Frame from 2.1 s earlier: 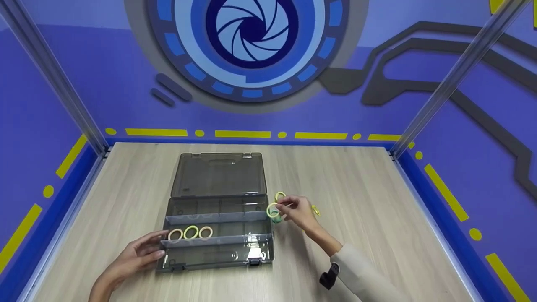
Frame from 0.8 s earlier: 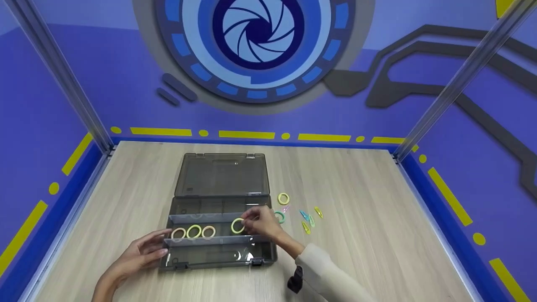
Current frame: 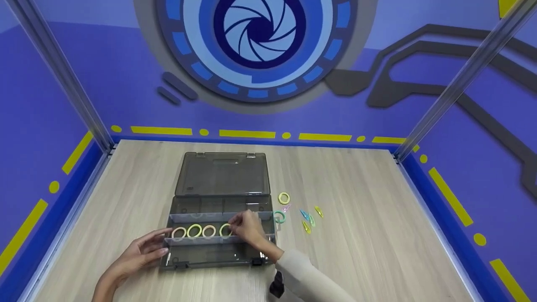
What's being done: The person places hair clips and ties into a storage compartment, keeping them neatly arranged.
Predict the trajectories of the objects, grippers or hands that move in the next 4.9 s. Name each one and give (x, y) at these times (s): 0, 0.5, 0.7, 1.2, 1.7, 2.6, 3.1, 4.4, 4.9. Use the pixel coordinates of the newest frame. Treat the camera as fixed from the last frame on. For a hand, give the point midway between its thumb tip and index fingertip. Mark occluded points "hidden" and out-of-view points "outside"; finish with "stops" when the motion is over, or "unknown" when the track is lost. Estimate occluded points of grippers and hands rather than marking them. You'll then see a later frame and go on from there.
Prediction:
green hair tie: (279, 217) (279, 217) (279, 217) (279, 217) (279, 217) (279, 217) (280, 216) (291, 215) (296, 214)
right hand: (234, 228) (234, 229) (233, 230) (248, 219) (270, 208) (286, 217) (284, 220) (299, 216) (304, 214)

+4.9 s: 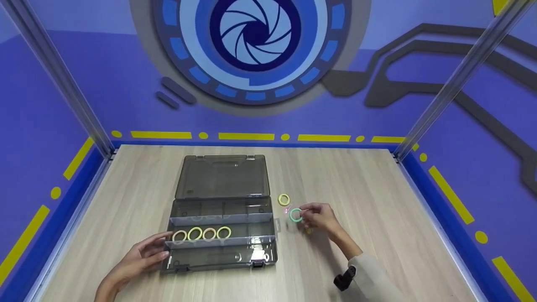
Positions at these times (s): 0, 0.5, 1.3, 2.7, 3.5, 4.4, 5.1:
green hair tie: (296, 215) (293, 209) (265, 217) (249, 225) (240, 231) stops
right hand: (304, 215) (302, 210) (273, 218) (257, 225) (249, 229) (253, 223) (286, 209)

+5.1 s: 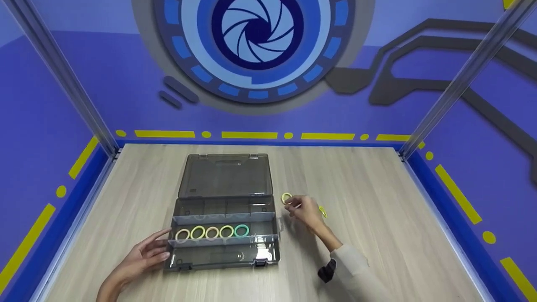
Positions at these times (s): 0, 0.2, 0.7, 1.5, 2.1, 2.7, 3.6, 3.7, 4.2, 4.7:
yellow hair tie: (287, 198) (287, 198) (287, 198) (286, 198) (290, 201) (297, 200) (282, 210) (278, 213) (264, 225) (258, 226)
right hand: (289, 209) (295, 206) (299, 199) (294, 198) (295, 200) (303, 199) (287, 208) (282, 212) (269, 224) (265, 225)

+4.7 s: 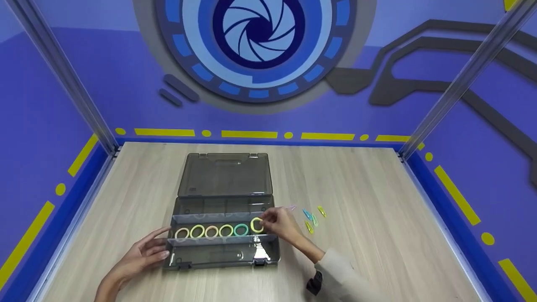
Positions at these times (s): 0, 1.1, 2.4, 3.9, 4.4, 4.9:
right hand: (264, 224) (266, 220) (297, 208) (297, 214) (301, 209) (297, 203)

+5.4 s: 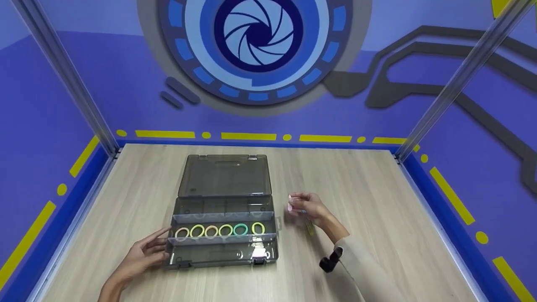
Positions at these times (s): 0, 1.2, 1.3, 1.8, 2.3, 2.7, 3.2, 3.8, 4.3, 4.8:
pink hair clip: (289, 204) (240, 208) (237, 208) (223, 204) (211, 203) (199, 206) (196, 210) (191, 211) stops
right hand: (292, 202) (244, 209) (241, 209) (226, 205) (215, 204) (205, 209) (201, 213) (197, 214) (202, 212) (219, 205)

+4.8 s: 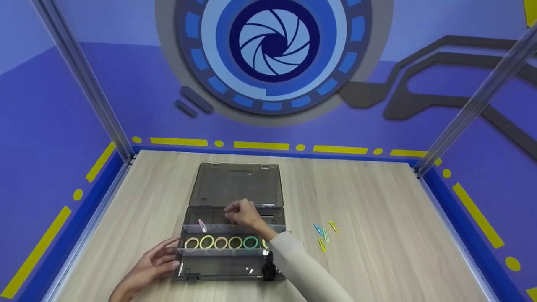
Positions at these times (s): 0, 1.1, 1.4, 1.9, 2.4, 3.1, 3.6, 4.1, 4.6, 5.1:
yellow hair clip: (333, 226) (333, 226) (333, 226) (333, 226) (333, 226) (334, 229) (336, 232) (338, 234) (336, 230) (327, 213)
right hand: (230, 217) (283, 210) (305, 211) (328, 218) (340, 224) (335, 229) (340, 232) (341, 236) (339, 232) (330, 218)

